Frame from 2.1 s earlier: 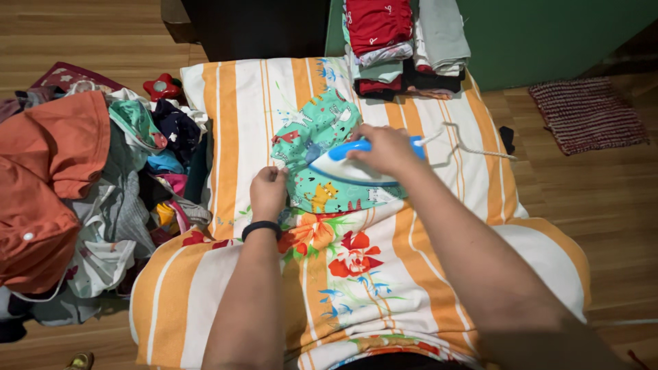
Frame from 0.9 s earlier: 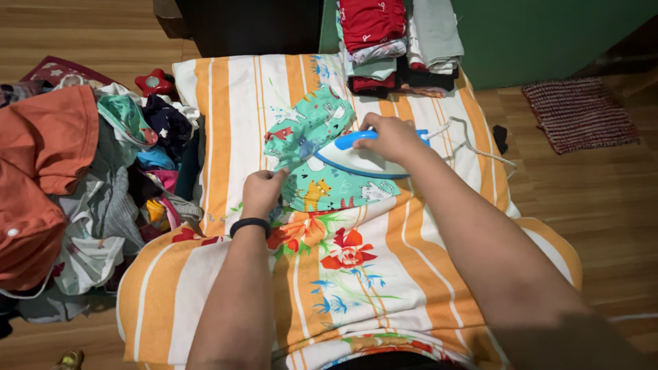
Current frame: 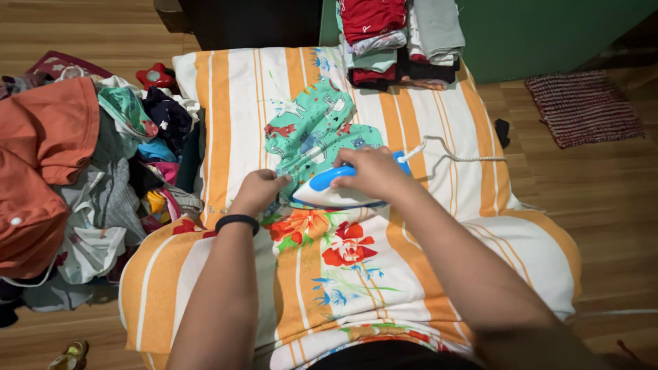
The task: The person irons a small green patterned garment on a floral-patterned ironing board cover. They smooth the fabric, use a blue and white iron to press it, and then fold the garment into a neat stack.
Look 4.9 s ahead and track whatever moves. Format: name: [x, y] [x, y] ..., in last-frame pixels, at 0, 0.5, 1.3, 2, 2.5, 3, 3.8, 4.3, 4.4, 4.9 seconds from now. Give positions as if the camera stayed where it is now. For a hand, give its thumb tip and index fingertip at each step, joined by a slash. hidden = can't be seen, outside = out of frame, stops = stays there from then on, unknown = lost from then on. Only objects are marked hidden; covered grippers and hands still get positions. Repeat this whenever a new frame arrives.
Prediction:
blue and white iron: [350, 186] [342, 184] [368, 168] [381, 157] [359, 161] [405, 145] [401, 176] [345, 194] [359, 189] [345, 195]
left hand: [288, 181]/[281, 185] [283, 174]/[279, 179] [281, 166]/[278, 171] [280, 163]/[274, 170] [277, 163]/[273, 172] [280, 163]/[277, 176] [295, 198]/[280, 203] [290, 200]/[281, 202] [291, 199]/[282, 202] [288, 193]/[281, 198]
right hand: [336, 186]/[340, 168] [324, 185]/[333, 165] [350, 163]/[360, 145] [362, 149]/[373, 134] [340, 157]/[348, 137] [384, 129]/[399, 119] [398, 178]/[396, 161] [333, 199]/[339, 178] [346, 193]/[351, 173] [330, 200]/[336, 180]

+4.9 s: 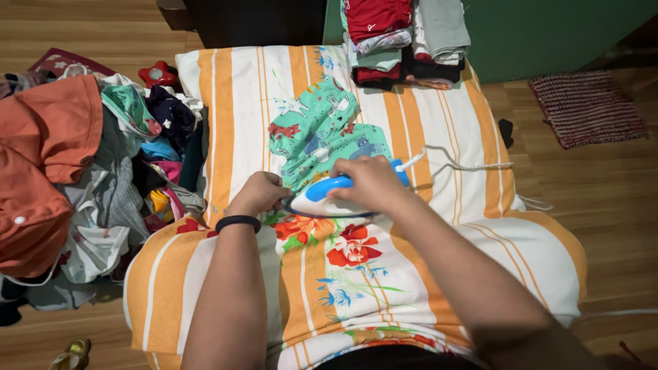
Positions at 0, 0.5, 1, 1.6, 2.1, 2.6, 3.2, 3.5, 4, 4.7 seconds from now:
blue and white iron: [347, 194] [382, 184] [394, 177] [373, 178] [345, 181] [374, 169] [394, 158] [341, 165] [371, 156] [406, 150]
left hand: [289, 192]/[282, 197] [290, 188]/[283, 194] [291, 181]/[284, 190] [287, 175]/[283, 183] [287, 171]/[281, 176] [284, 165]/[277, 174] [285, 161]/[277, 171] [281, 160]/[277, 166] [283, 160]/[277, 171] [283, 161]/[277, 173]
right hand: [332, 199]/[338, 179] [369, 186]/[374, 166] [382, 175]/[388, 158] [360, 178]/[364, 159] [327, 183]/[336, 162] [355, 168]/[364, 148] [374, 153]/[385, 137] [319, 163]/[330, 145] [350, 155]/[360, 137] [387, 136]/[402, 125]

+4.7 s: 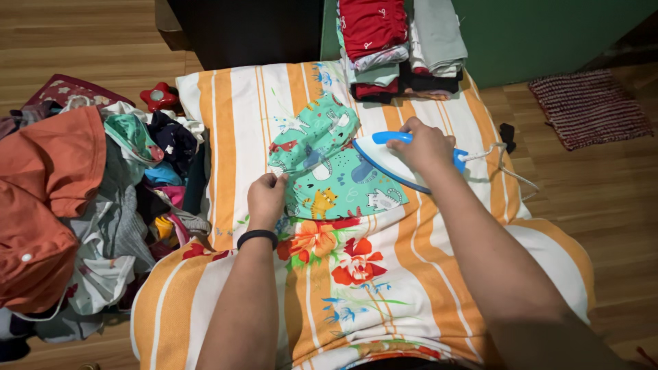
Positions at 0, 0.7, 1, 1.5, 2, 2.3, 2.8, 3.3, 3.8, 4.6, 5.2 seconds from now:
blue and white iron: [408, 161] [439, 141] stops
green animal-print shorts: [333, 164] [335, 165] [330, 164] [332, 189] [336, 195] [336, 193] [335, 198] [341, 200] [337, 197] [332, 190] [334, 190]
left hand: [286, 176]/[281, 187] [299, 190]/[287, 201] [299, 188]/[289, 199] [285, 213]/[272, 219] [291, 182]/[289, 185] [286, 177]/[287, 183] [290, 189]/[285, 195] [295, 171]/[296, 178] [287, 171]/[284, 162] [367, 201]/[369, 189] [379, 207]/[366, 194]
right hand: [388, 147]/[403, 136] [416, 130]/[434, 113] [377, 185]/[393, 175] [394, 215]/[395, 210] [363, 163]/[365, 161] [375, 154]/[385, 164] [381, 178]/[399, 183] [369, 134]/[373, 140] [365, 130]/[367, 131] [377, 170]/[387, 178] [426, 129]/[442, 116]

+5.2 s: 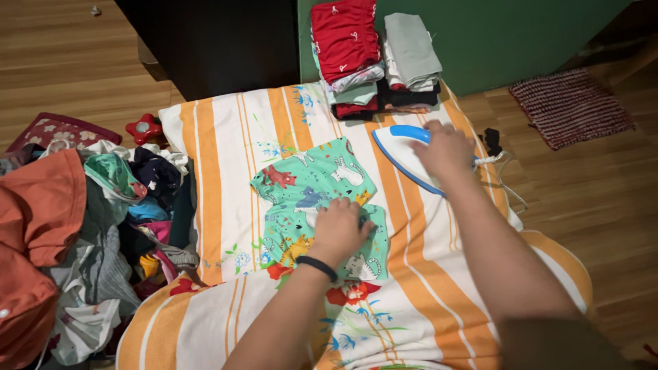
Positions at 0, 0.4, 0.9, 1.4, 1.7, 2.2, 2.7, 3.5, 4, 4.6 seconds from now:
blue and white iron: [423, 158] [384, 172] [372, 161] [394, 171] [366, 180] [345, 181] [364, 173] [322, 183] [372, 164] [314, 176]
left hand: [369, 225]/[355, 212] [272, 192]/[251, 194] [278, 186]/[259, 189] [277, 197]/[269, 216] [272, 199]/[266, 218] [265, 192]/[262, 202] [266, 196]/[261, 203] [262, 188]/[259, 196] [257, 177]/[254, 192] [257, 180]/[256, 185]
right hand: [412, 143]/[426, 129] [376, 161]/[387, 147] [359, 147]/[377, 139] [377, 166]/[402, 157] [352, 177]/[376, 164] [324, 181]/[352, 167] [343, 169]/[373, 161] [295, 188]/[319, 166] [353, 164]/[371, 148] [292, 178]/[307, 159]

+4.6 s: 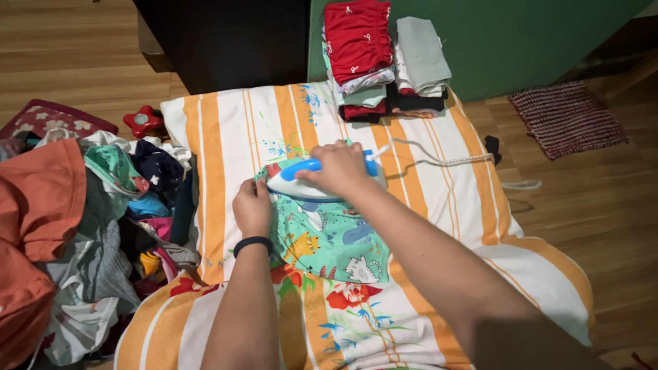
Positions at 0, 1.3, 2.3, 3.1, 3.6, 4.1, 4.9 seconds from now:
blue and white iron: [323, 178] [384, 175] [396, 164] [374, 156] [357, 163] [344, 163] [319, 165]
left hand: [261, 178]/[260, 183] [288, 165]/[273, 168] [340, 148]/[334, 146] [277, 186]/[264, 199] [267, 181]/[261, 194] stops
right hand: [299, 178]/[314, 159] [370, 180]/[378, 162] [373, 150]/[395, 144] [353, 150]/[371, 135] [339, 167]/[350, 146] [322, 159]/[338, 142] [293, 164]/[314, 146]

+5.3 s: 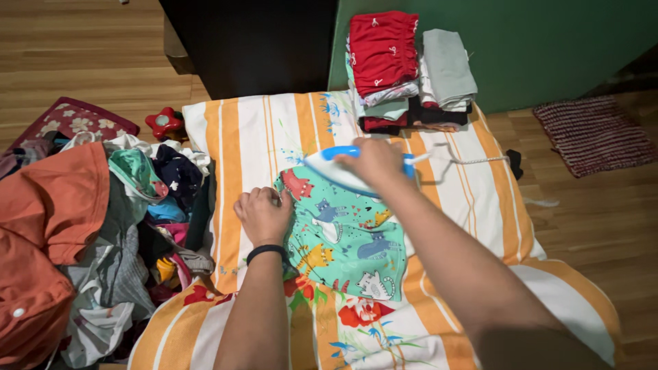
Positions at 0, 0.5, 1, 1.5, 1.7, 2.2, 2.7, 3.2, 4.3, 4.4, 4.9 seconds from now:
blue and white iron: [359, 170] [398, 168] [349, 173] [333, 176] [332, 179] [388, 177] [386, 180] [394, 185] [405, 191] [393, 195] [346, 202]
left hand: [286, 192]/[276, 201] [285, 192]/[277, 201] [283, 192]/[277, 201] [281, 193]/[275, 202] [282, 193]/[275, 201] [292, 204]/[281, 210] [393, 247]/[398, 226] [388, 275]/[387, 253] [294, 219]/[280, 223] [295, 219]/[279, 222] [283, 213]/[276, 217]
right hand: [334, 162]/[355, 146] [379, 161]/[396, 144] [328, 174]/[343, 153] [307, 175]/[327, 159] [307, 176]/[326, 162] [374, 182]/[383, 164] [365, 184]/[373, 162] [377, 200]/[384, 170] [380, 202]/[398, 178] [368, 206]/[385, 183] [310, 211]/[334, 187]

